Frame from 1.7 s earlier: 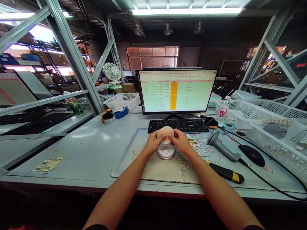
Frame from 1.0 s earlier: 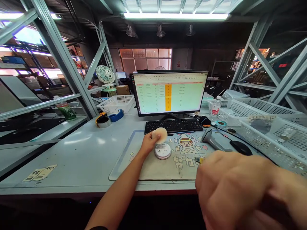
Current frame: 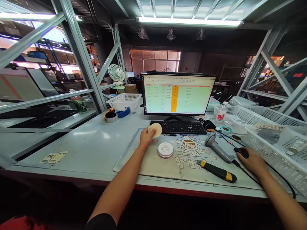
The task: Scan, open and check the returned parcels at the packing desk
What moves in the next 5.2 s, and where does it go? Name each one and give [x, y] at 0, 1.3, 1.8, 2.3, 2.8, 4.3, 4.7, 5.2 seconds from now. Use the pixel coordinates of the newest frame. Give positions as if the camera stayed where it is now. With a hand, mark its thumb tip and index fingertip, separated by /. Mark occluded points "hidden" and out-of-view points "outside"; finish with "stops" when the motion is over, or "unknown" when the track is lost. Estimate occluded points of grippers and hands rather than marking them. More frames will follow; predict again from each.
round beige powder puff: [154, 130] [155, 131] [142, 136] [139, 137] stops
left hand: [156, 130]/[156, 129] [155, 130]/[151, 126] [141, 134]/[137, 130] [163, 129]/[162, 125] [163, 131]/[161, 127] stops

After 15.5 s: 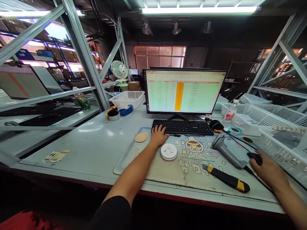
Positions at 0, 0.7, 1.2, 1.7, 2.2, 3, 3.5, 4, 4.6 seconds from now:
right hand: [251, 157]/[256, 154] [251, 157]/[256, 153] [251, 157]/[257, 153] [251, 156]/[257, 154] [251, 156]/[257, 152] [251, 157]/[254, 154] [251, 157]/[253, 151] [250, 157]/[254, 153] [249, 158]/[250, 152]

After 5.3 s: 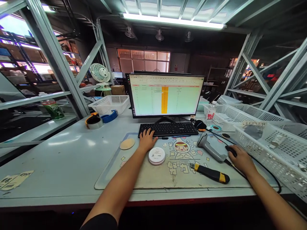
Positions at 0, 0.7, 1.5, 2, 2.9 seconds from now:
round white compact case: [156, 156] [156, 156] [156, 156] [156, 156] [185, 161]
black computer mouse: [232, 151] [232, 152] [231, 152] [230, 152] [241, 164]
right hand: [230, 151]/[229, 147] [229, 151]/[228, 147] [228, 153]/[226, 148] [227, 154]/[225, 148] [178, 172]/[178, 159]

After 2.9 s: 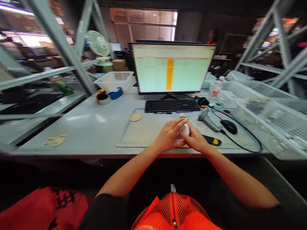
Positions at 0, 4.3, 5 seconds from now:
gray barcode scanner: [208, 121] [205, 119] [204, 116]
right hand: [178, 134]/[179, 127] [206, 124]/[213, 119] [203, 122]/[207, 119]

